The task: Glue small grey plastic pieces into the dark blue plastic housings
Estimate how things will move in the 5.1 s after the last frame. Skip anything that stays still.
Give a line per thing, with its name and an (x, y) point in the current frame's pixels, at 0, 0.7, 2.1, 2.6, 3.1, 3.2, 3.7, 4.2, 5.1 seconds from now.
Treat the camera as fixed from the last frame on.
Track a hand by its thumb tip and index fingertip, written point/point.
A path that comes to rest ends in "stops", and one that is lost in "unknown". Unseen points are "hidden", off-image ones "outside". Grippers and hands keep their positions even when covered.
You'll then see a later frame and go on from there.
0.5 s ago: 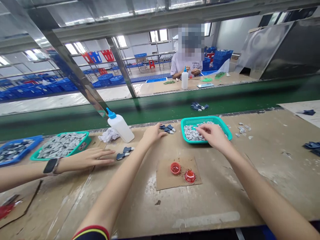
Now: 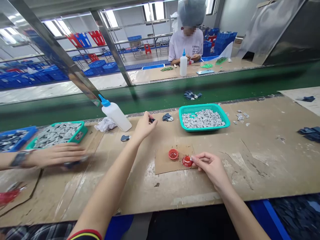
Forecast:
dark blue plastic housing: (151, 120) (156, 152) (113, 163) (113, 162) (112, 162) (111, 162) (111, 163) (110, 162) (116, 159)
bunch of dark blue housings: (193, 95) (193, 95) (193, 95) (153, 100) (161, 115) (161, 119) (161, 119) (156, 120) (156, 126)
left hand: (157, 122)/(153, 119) (158, 154)/(157, 150) (123, 166)/(116, 157) unknown
right hand: (191, 157)/(193, 160) (193, 156)/(194, 160) (166, 107)/(170, 101) (150, 105)/(152, 99) (157, 111)/(158, 111) (162, 105)/(162, 105) (157, 112)/(157, 109) (148, 120)/(148, 117) (195, 116)/(197, 112)

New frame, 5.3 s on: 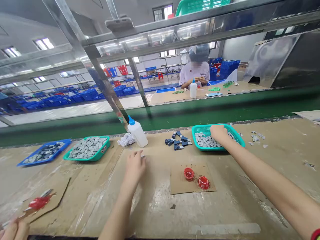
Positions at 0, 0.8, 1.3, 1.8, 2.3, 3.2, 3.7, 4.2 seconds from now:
dark blue plastic housing: (140, 167) (142, 156) (142, 156) (142, 156) (142, 156) (142, 156) (142, 156) hidden
dark blue plastic housing: hidden (163, 153) (158, 173) (166, 174) (181, 179) (197, 186) (158, 168) (143, 158)
small grey plastic piece: hidden (219, 175) (209, 176) (208, 178) (210, 178) hidden hidden hidden
left hand: (145, 157)/(145, 150) (163, 153)/(164, 149) (160, 175)/(157, 171) (168, 176)/(165, 172) (181, 180)/(179, 174) (200, 192)/(195, 174) (161, 172)/(157, 162) (145, 161)/(145, 150)
right hand: (209, 133)/(211, 130) (220, 175)/(219, 175) (210, 176)/(210, 178) (209, 177)/(211, 180) (211, 178)/(211, 180) (200, 187)/(205, 190) (208, 134)/(208, 134) unknown

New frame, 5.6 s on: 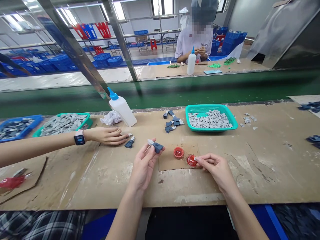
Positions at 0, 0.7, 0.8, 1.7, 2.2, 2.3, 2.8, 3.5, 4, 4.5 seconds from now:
dark blue plastic housing: (157, 147) (180, 162) (182, 163) (180, 170) (166, 159) (161, 160) (149, 164) (135, 130) (134, 133) (134, 133)
dark blue plastic housing: hidden hidden hidden hidden hidden hidden hidden hidden (170, 126) (153, 135)
small grey plastic piece: (195, 159) (189, 163) (187, 163) hidden hidden hidden hidden hidden hidden hidden
small grey plastic piece: hidden hidden hidden hidden hidden hidden hidden hidden (210, 113) (209, 141)
left hand: (154, 147)/(154, 139) (179, 164)/(177, 154) (181, 165)/(179, 155) (182, 170)/(183, 156) (168, 155)/(174, 147) (165, 156)/(170, 147) (160, 161)/(162, 149) (133, 137)/(136, 128) (168, 129)/(170, 124) (152, 137)/(157, 132)
right hand: (196, 158)/(198, 162) (191, 163)/(193, 165) (189, 164)/(190, 166) (184, 168)/(190, 173) (206, 133)/(203, 133) (212, 124)/(213, 121) (213, 122)/(214, 122) (212, 124)/(211, 123) (213, 114)/(210, 113) (211, 141)/(210, 142)

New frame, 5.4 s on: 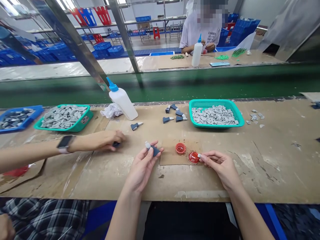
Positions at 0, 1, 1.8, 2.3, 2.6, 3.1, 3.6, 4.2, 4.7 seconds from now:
dark blue plastic housing: (154, 150) (169, 159) (185, 167) (190, 173) (190, 174) (175, 158) (126, 127) (124, 132) (124, 132)
dark blue plastic housing: (166, 119) (166, 119) (166, 119) (166, 119) (166, 119) (166, 119) (166, 119) (167, 118) (154, 137)
small grey plastic piece: (199, 155) (199, 157) (193, 167) hidden hidden hidden hidden hidden hidden
small grey plastic piece: hidden hidden hidden hidden hidden hidden hidden (204, 118) (201, 154)
left hand: (154, 148)/(156, 143) (168, 158)/(166, 150) (186, 168)/(181, 157) (190, 173)/(190, 164) (189, 175)/(192, 165) (174, 158)/(178, 144) (123, 139)/(129, 125) (168, 122)/(169, 116) (156, 138)/(156, 132)
right hand: (201, 156)/(201, 157) (201, 158)/(201, 158) (195, 168)/(195, 168) (193, 172)/(194, 172) (192, 172)/(196, 174) (198, 150)/(194, 158) (208, 117)/(207, 114) (205, 120)/(206, 121) (202, 154)/(202, 156)

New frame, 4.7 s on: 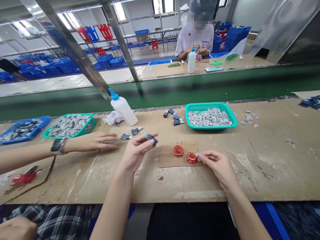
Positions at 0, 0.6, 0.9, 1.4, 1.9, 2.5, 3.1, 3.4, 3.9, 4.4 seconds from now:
dark blue plastic housing: (151, 139) (155, 155) (159, 159) (162, 160) (179, 163) (183, 173) (153, 154) (126, 144) (95, 155) (95, 155)
dark blue plastic housing: (166, 114) (166, 114) (166, 114) (166, 114) (166, 114) (166, 114) (166, 114) (166, 114) (163, 117) (160, 119)
small grey plastic piece: (197, 155) (195, 157) (195, 157) (195, 157) (190, 165) hidden hidden hidden hidden hidden
left hand: (154, 141)/(154, 135) (158, 158)/(159, 153) (163, 161)/(163, 156) (166, 162)/(166, 157) (183, 166)/(181, 156) (189, 175)/(190, 163) (156, 155)/(156, 148) (132, 147)/(130, 139) (163, 114)/(161, 109) (163, 120)/(162, 118)
right hand: (198, 155)/(199, 157) (195, 157)/(196, 158) (195, 157)/(196, 158) (196, 157)/(197, 158) (191, 164)/(193, 165) (190, 171)/(193, 165) (205, 119)/(205, 120) (204, 115)/(204, 115) (202, 124)/(202, 122) (201, 154)/(198, 155)

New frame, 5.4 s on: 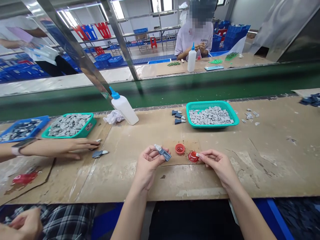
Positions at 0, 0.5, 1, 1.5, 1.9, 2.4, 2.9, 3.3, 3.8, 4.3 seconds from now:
dark blue plastic housing: (163, 153) (175, 160) (183, 163) (183, 157) (146, 148) (139, 138) (132, 129) stops
dark blue plastic housing: (178, 121) (178, 121) (178, 121) (178, 121) (178, 121) (178, 121) (177, 123) (168, 125) (166, 139) (166, 151)
small grey plastic piece: (198, 155) (203, 153) (189, 163) hidden hidden hidden hidden hidden hidden hidden
small grey plastic piece: hidden hidden hidden hidden hidden hidden (202, 148) (197, 152) stops
left hand: (167, 155)/(161, 150) (176, 161)/(169, 157) (190, 167)/(179, 163) (187, 166)/(185, 155) (148, 148)/(148, 141) (141, 130)/(144, 122) (177, 124)/(179, 122) (171, 129)/(172, 127) (170, 144)/(169, 137) (170, 155)/(168, 147)
right hand: (199, 155)/(199, 156) (203, 155)/(204, 157) (190, 164)/(193, 165) (185, 162)/(191, 168) (200, 112)/(199, 112) (195, 106)/(196, 109) (203, 146)/(203, 149) (196, 152)/(198, 155) stops

